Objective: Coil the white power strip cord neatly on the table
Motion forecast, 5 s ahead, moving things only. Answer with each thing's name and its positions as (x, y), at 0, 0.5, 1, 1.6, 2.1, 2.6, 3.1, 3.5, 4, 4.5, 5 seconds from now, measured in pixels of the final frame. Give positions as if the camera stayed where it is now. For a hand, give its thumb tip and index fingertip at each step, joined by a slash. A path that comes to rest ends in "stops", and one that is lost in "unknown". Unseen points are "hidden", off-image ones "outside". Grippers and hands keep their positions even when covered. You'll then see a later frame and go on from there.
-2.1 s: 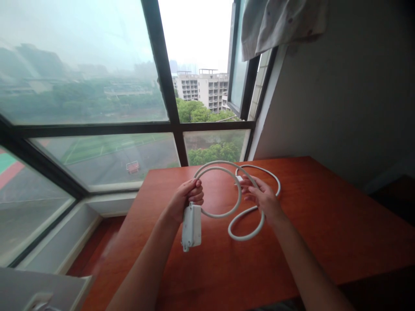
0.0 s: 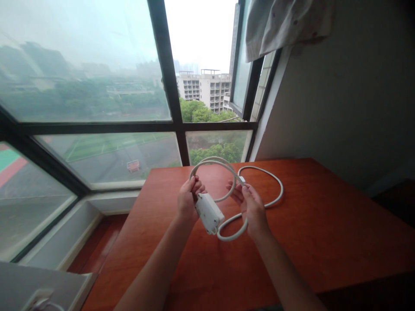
white power strip with cord: (209, 213) (212, 204) (223, 199) (233, 214) (233, 200) (229, 178) (218, 186) (215, 212) (217, 209) (217, 215) (182, 186)
left hand: (197, 177)/(196, 180) (193, 183)/(193, 187) (204, 183)/(202, 187) (213, 186)/(215, 188) (208, 179)/(209, 186) (201, 179)/(203, 185) (200, 178)/(212, 183) (228, 215)/(234, 199) (240, 198)/(242, 198) (244, 180)/(241, 192) (176, 144)/(176, 159)
right hand: (243, 187)/(237, 188) (214, 209)/(226, 186) (233, 193)/(236, 177) (238, 197)/(234, 189) (239, 195)/(237, 185) (230, 199)/(230, 195) (233, 201)/(228, 200) (237, 208)/(235, 214) (243, 192)/(246, 198) (244, 176)/(246, 187) (276, 167)/(274, 172)

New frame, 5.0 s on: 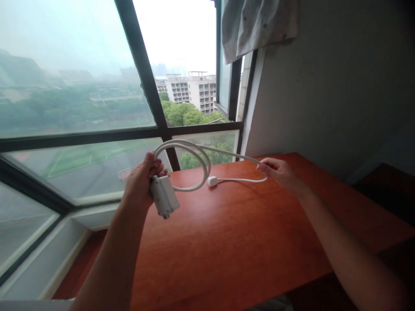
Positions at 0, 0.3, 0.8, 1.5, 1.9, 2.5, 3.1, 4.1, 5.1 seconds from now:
white power strip with cord: (165, 195) (176, 194) (188, 201) (183, 218) (193, 198) (203, 200) (208, 204) (227, 202) (239, 222)
left hand: (155, 153)/(158, 168) (158, 158)/(163, 169) (172, 168)/(177, 178) (182, 177)/(182, 190) (177, 170)/(181, 179) (183, 175)/(187, 185) (188, 182)/(193, 189) (201, 181)/(205, 185) (219, 200)/(219, 205)
right hand: (259, 166)/(258, 171) (262, 142)/(261, 151) (250, 178)/(247, 178) (254, 173)/(250, 172) (240, 187)/(235, 184) (228, 193)/(224, 190) (234, 192)/(233, 181) (236, 189)/(237, 177) (231, 204)/(225, 202)

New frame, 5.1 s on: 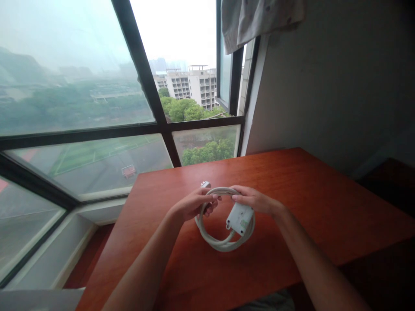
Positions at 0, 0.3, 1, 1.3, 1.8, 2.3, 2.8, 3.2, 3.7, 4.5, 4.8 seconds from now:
white power strip with cord: (240, 218) (241, 215) (242, 213) (242, 213) (246, 201) (244, 207) stops
left hand: (219, 196)/(219, 201) (224, 190)/(223, 200) (210, 193)/(209, 197) (203, 203)/(197, 206) (204, 198)/(200, 200) (204, 193)/(201, 194) (212, 189)/(214, 190) (212, 189)/(216, 185) (218, 199)/(218, 199) (213, 203)/(207, 204) (218, 211)/(213, 209)
right hand: (232, 199)/(225, 198) (231, 198)/(226, 196) (232, 193)/(231, 198) (234, 192)/(233, 198) (247, 183)/(249, 190) (242, 186)/(242, 193) (237, 191)/(237, 194) (237, 191)/(237, 194) (239, 187)/(240, 197) (243, 190)/(243, 191) (245, 189)/(245, 194)

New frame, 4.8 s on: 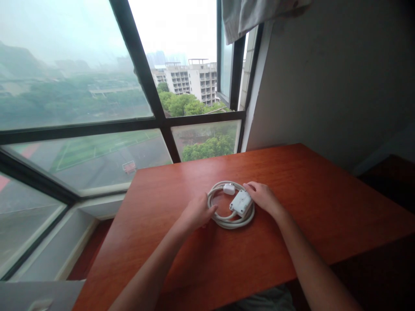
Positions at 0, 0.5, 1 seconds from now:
white power strip with cord: (241, 204) (242, 203) (250, 195)
left hand: (217, 207)/(213, 205) (218, 203)/(216, 198) (227, 189)/(216, 179)
right hand: (245, 185)/(244, 190) (245, 188)/(246, 192) (257, 185)/(259, 187)

